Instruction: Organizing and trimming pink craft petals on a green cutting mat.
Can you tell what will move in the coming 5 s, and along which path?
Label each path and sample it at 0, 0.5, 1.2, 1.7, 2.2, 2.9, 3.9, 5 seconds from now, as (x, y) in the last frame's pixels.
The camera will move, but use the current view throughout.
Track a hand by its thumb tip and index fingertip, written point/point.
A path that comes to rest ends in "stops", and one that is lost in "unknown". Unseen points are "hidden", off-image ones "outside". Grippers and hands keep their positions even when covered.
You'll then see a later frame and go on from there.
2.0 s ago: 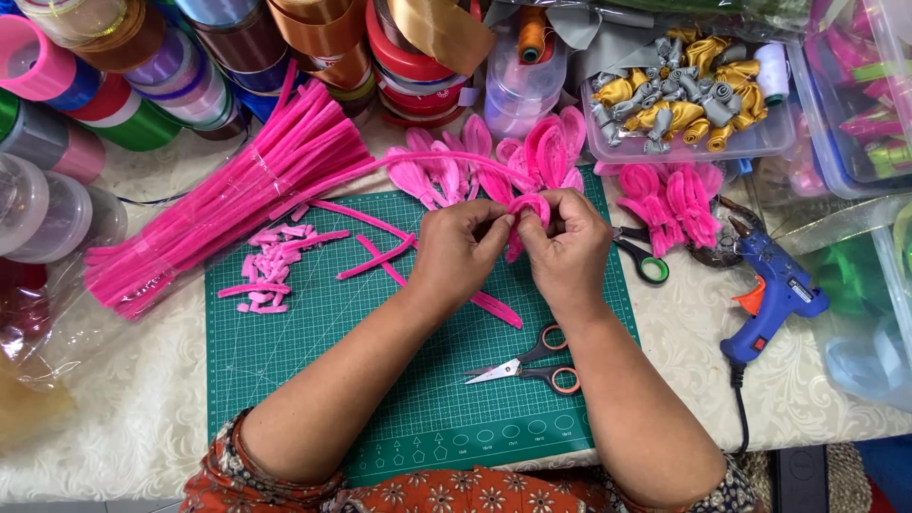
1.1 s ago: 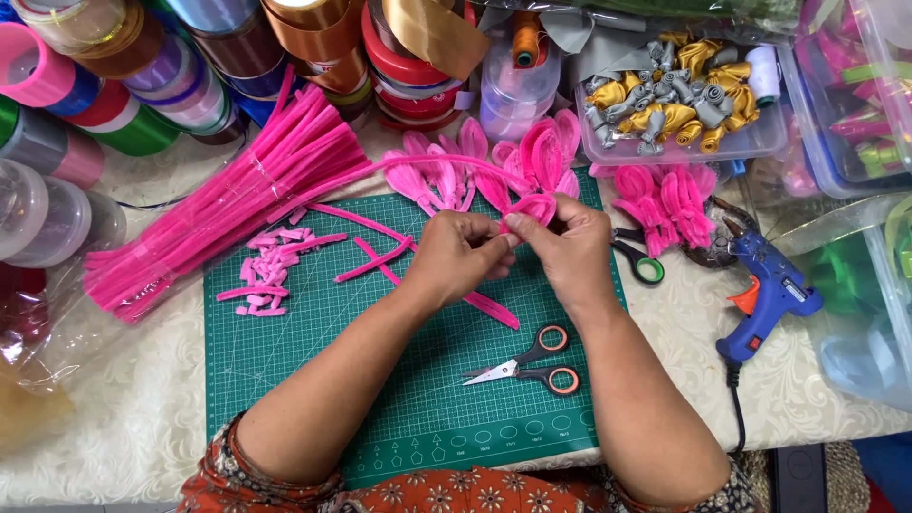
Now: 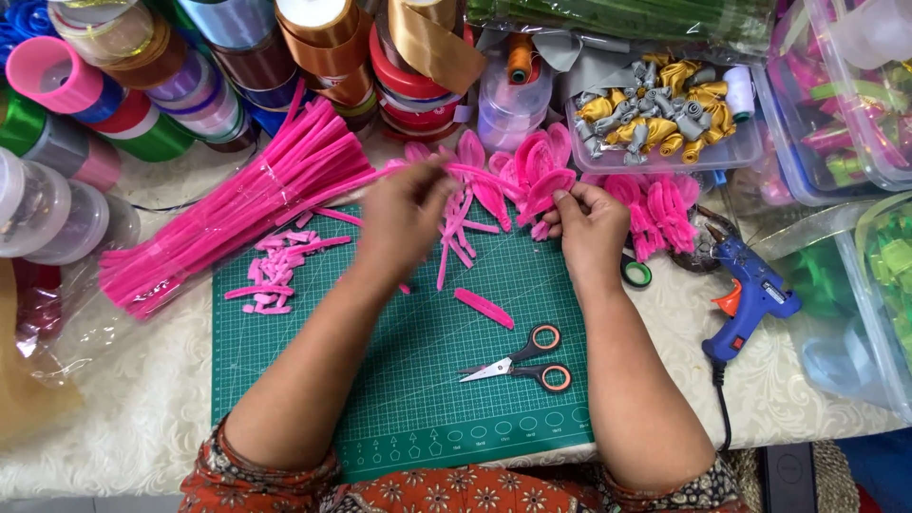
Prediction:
pink looped pipe-cleaner petal: (547, 191) (537, 171) stops
long pink pipe cleaner: (373, 177) (373, 177) (373, 177) (396, 175) (395, 183) (370, 124) (260, 311) (457, 350)
left hand: (462, 187)/(456, 169) (309, 178)/(307, 164) (304, 164)/(293, 164) (305, 150)/(314, 144) (319, 163)/(315, 158) (317, 180)/(310, 169) (53, 128)/(130, 103) (402, 235)/(402, 261)
right hand: (556, 193)/(550, 192) (572, 186)/(573, 167) (558, 204)/(563, 188) (542, 209)/(543, 194) (513, 211)/(500, 196) (544, 128)/(534, 131) (357, 490)/(312, 452) (507, 214)/(514, 149)

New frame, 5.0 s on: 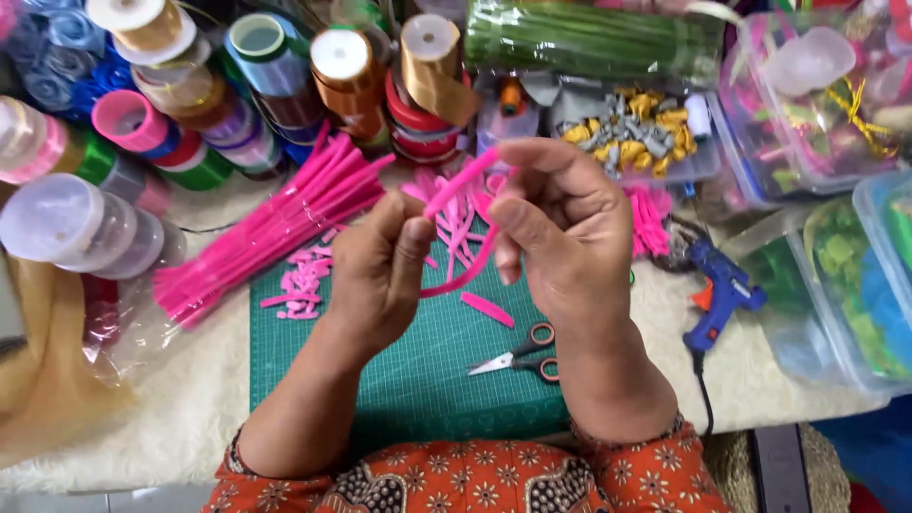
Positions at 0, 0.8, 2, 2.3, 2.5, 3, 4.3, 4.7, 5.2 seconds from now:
long pink pipe cleaner: (470, 271) (468, 183) (433, 346) (421, 316) (422, 317) (425, 306) (476, 311) (486, 320) hidden
black and orange scissors: (517, 359) (517, 359) (517, 359) (510, 365) (514, 359) (529, 363) (490, 351) (500, 353) (574, 312)
left hand: (425, 223)/(423, 246) (453, 229)/(451, 183) (415, 289)/(460, 303) (402, 298)/(430, 335) (402, 299)/(431, 341) (409, 294)/(431, 331) (470, 335)/(473, 337) (485, 343)/(485, 344) (478, 343)/(463, 322)
right hand: (500, 200)/(503, 157) (561, 158)/(547, 142) (417, 432)/(429, 437) (525, 351)/(520, 332) (555, 361)/(547, 338) (543, 380)/(549, 369) (522, 363)/(483, 399) (535, 369)/(502, 409) (587, 336)/(603, 325)

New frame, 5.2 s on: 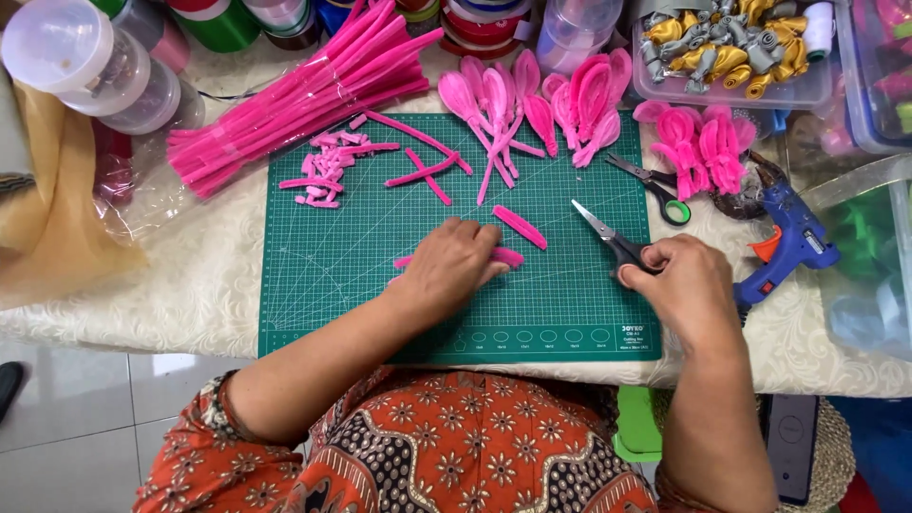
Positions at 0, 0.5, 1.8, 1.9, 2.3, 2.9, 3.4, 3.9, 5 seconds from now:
black and orange scissors: (618, 244) (619, 242) (591, 232) stops
half-length pink pipe cleaner: (506, 255) (475, 258) (457, 241) (446, 253) (417, 230) (470, 274) (489, 267) (489, 272) (508, 242)
half-length pink pipe cleaner: (408, 262) (454, 272) stops
left hand: (505, 263)/(493, 239) (384, 168)/(383, 133) (441, 231)/(461, 190) (430, 218)/(462, 205) (393, 189)/(418, 204) (465, 230)/(483, 240) (487, 254)/(491, 269) (492, 259)/(492, 270) (496, 262)/(488, 227)
right hand: (623, 276)/(643, 267) (636, 271)/(661, 258) (499, 291)/(494, 293) (477, 301)/(478, 307) (452, 306)/(447, 284) (503, 258)/(496, 254) (500, 256)/(498, 234) (500, 254)/(495, 249) (546, 230)/(545, 233)

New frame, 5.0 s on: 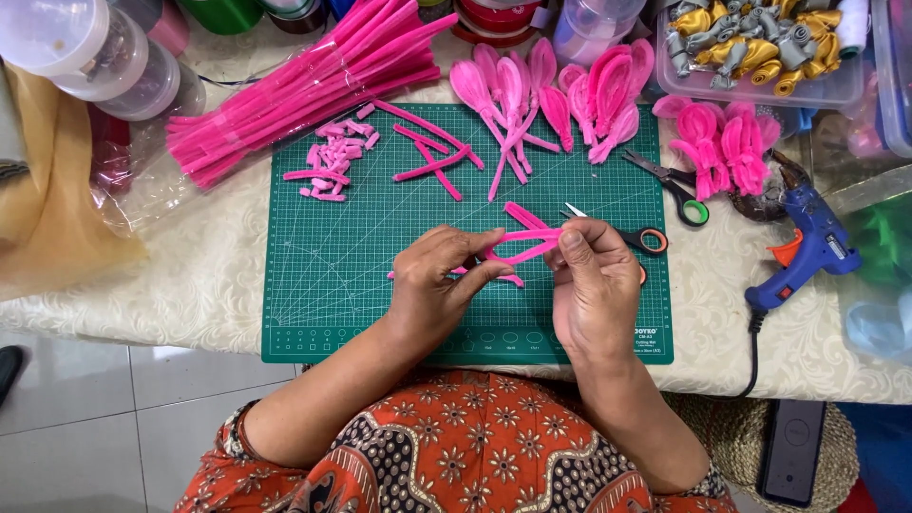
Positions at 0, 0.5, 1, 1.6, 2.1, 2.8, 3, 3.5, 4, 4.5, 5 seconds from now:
half-length pink pipe cleaner: (523, 244) (524, 246) (531, 239) (558, 217) stops
half-length pink pipe cleaner: (459, 271) (459, 271) (459, 271) (481, 255) (496, 275) (496, 292) (491, 299) (462, 245) (506, 265) (509, 269) (526, 254)
left hand: (511, 264)/(503, 228) (508, 261)/(494, 243) (506, 268)/(489, 241) (476, 257)/(470, 257) (486, 276)/(486, 278) (481, 289)/(478, 300) (483, 292)/(495, 289) (459, 219)/(466, 179) (488, 267)/(507, 233) (489, 276)/(505, 240) (509, 274)/(507, 232)
right hand: (562, 231)/(560, 234) (564, 230)/(562, 234) (569, 228)/(571, 234) (586, 240)/(576, 222) (544, 263)/(541, 258) (539, 295)/(534, 276) (548, 291)/(545, 288) (502, 304)/(503, 304) (528, 260)/(535, 237) (532, 253)/(529, 245) (569, 238)/(566, 243)

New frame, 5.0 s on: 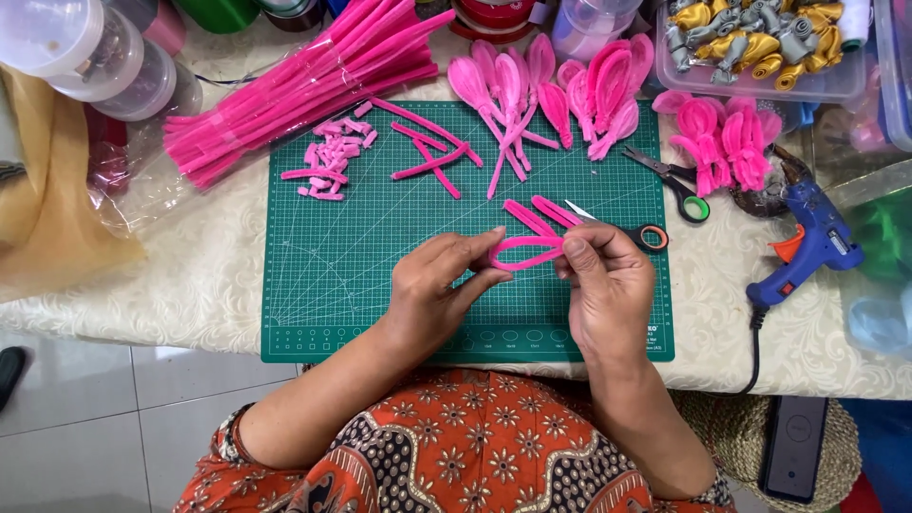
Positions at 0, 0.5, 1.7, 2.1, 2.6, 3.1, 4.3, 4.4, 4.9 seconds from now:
half-length pink pipe cleaner: (557, 212) (557, 212) (557, 212) (557, 212) (557, 212) (557, 212) (552, 189) (562, 202) (526, 221)
half-length pink pipe cleaner: (524, 252) (524, 253) (583, 215) (561, 216) (484, 233) (515, 265) (495, 245) (496, 246) (507, 251)
short pink pipe cleaner offcut: (430, 164) (430, 164) (438, 161) (387, 160) stops
short pink pipe cleaner offcut: (436, 168) (436, 168) (440, 172) (403, 155) (406, 162) stops
left hand: (508, 272)/(505, 230) (504, 264)/(505, 243) (418, 185)/(424, 164) (448, 191)/(444, 172) (485, 216)/(502, 216) (512, 264)/(514, 288) (500, 243)/(505, 240) (503, 245)/(507, 242) (520, 263)/(518, 255)
right hand: (568, 235)/(565, 241) (563, 237)/(561, 244) (610, 230)/(617, 227) (585, 241)/(590, 236) (492, 274)/(498, 265) (524, 255)/(517, 252) (550, 198)/(548, 170) (561, 192)/(567, 151) (527, 205)/(540, 177)

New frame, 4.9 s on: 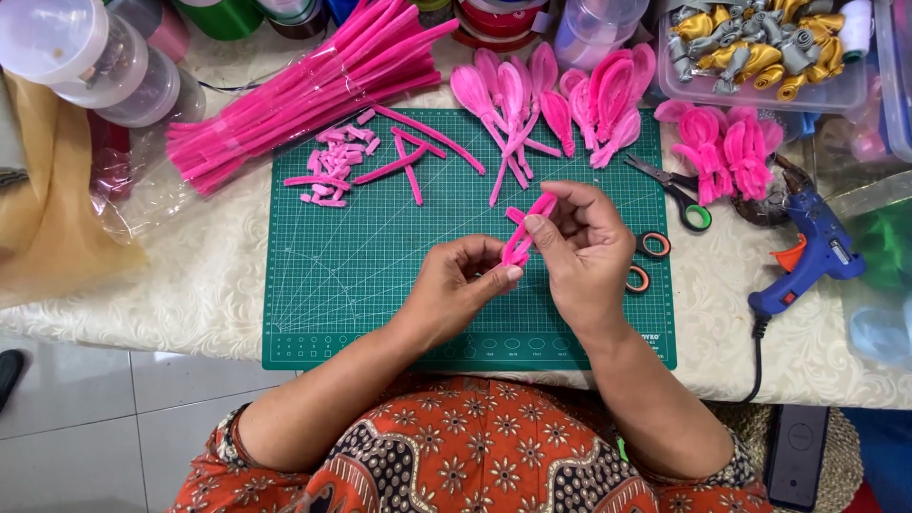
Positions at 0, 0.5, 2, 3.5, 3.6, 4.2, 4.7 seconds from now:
half-length pink pipe cleaner: (529, 229) (532, 231) (494, 261) (478, 218) (479, 216) (507, 117) (509, 158)
half-length pink pipe cleaner: (509, 258) (492, 256) (488, 265) (475, 229) (476, 228) (503, 124) (507, 164)
short folded pink pipe cleaner: (516, 217) (516, 217) (516, 217) (519, 219) (520, 206) (534, 116) (518, 141)
left hand: (522, 270)/(520, 262) (508, 261)/(506, 255) (513, 257)/(513, 258) (484, 217)/(490, 218) (486, 216)/(494, 217) (519, 125)/(529, 133) (519, 157)/(529, 166)
right hand: (529, 213)/(542, 185) (539, 224)/(546, 195) (530, 246)/(514, 251) (532, 223)/(534, 225) (534, 216)/(534, 216) (540, 142)/(532, 102) (520, 149)/(515, 144)

